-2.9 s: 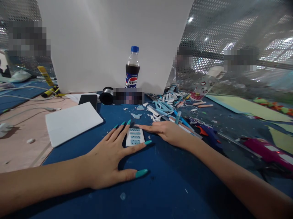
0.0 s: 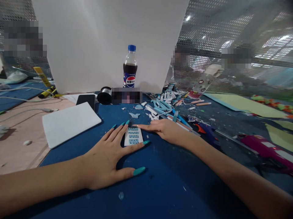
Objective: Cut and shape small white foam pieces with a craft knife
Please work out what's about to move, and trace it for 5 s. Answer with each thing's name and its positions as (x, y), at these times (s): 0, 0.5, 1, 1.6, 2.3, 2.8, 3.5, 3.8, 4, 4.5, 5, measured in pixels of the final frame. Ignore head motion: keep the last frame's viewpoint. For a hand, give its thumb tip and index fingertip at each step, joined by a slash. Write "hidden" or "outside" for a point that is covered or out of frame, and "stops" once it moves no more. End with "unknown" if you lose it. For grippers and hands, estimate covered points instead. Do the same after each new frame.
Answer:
right hand: (153, 127)/(136, 126) (155, 127)/(136, 125) (154, 126)/(136, 125) (154, 127)/(135, 126) (154, 125)/(135, 125) (155, 125)/(135, 124) (156, 125)/(136, 123) (156, 125)/(137, 124) (157, 125)/(138, 124) (161, 126)/(141, 125) (163, 125)/(143, 126)

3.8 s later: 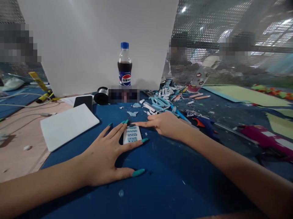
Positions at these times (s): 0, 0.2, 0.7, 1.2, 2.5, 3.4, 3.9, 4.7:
right hand: (154, 122)/(135, 122) (155, 122)/(136, 122) (159, 122)/(139, 123) (161, 122)/(141, 124) (157, 122)/(137, 122) (153, 121)/(133, 123) (162, 120)/(141, 122) (155, 121)/(136, 123)

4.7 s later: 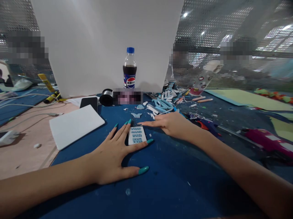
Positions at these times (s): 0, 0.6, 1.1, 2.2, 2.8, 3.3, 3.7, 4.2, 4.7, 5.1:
right hand: (159, 123)/(141, 124) (157, 123)/(139, 124) (158, 123)/(138, 124) (168, 118)/(147, 117) (160, 127)/(139, 126) (159, 127)/(139, 126) (159, 127)/(138, 126) (159, 128)/(138, 127) (159, 127)/(137, 127) (157, 127)/(135, 127)

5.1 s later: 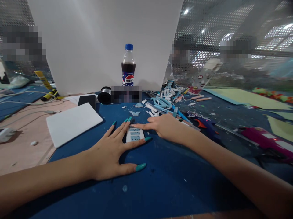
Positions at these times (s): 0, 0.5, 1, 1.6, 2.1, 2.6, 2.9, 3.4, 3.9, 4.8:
right hand: (155, 125)/(133, 125) (156, 125)/(134, 125) (157, 124)/(135, 124) (159, 125)/(136, 125) (158, 125)/(137, 125) (161, 124)/(139, 124) (163, 124)/(141, 124) (165, 123)/(143, 124) (165, 122)/(143, 124) (162, 120)/(144, 118)

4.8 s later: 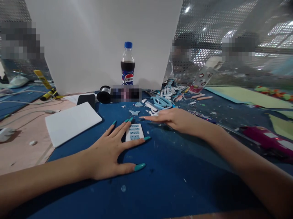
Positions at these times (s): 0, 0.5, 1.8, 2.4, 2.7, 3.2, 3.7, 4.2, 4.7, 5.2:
right hand: (163, 120)/(144, 117) (153, 124)/(139, 124) (159, 123)/(138, 125) (163, 121)/(144, 123) (161, 119)/(143, 119) (154, 123)/(137, 124) (154, 124)/(138, 125) (153, 124)/(135, 125) (159, 123)/(139, 124) (163, 122)/(143, 125)

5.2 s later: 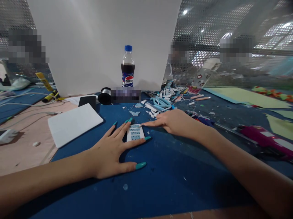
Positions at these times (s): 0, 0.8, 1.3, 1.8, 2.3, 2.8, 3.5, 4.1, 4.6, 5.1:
right hand: (162, 122)/(143, 125) (156, 124)/(135, 125) (155, 124)/(136, 126) (157, 123)/(136, 125) (155, 125)/(134, 125) (156, 124)/(134, 125) (158, 125)/(138, 126) (162, 124)/(142, 125) (157, 123)/(137, 124) (155, 124)/(136, 125)

